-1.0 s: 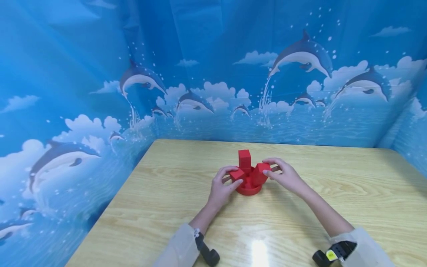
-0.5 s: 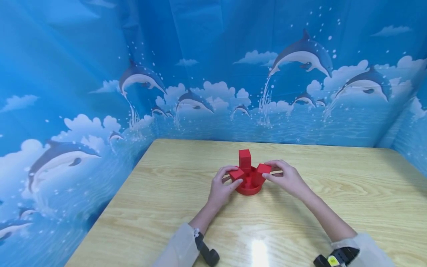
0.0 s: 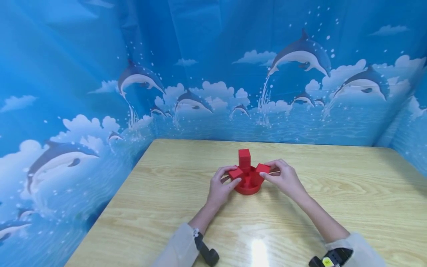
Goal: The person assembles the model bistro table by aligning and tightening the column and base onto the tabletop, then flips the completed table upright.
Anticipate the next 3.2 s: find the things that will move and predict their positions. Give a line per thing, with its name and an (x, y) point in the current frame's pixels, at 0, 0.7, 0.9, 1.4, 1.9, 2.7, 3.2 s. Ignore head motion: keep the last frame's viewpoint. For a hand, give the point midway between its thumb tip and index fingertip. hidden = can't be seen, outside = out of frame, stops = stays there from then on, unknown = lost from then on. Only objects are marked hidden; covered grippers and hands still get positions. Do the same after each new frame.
left hand: (238, 172) (237, 172) (237, 172) (245, 180) (243, 179) (242, 176) (243, 170)

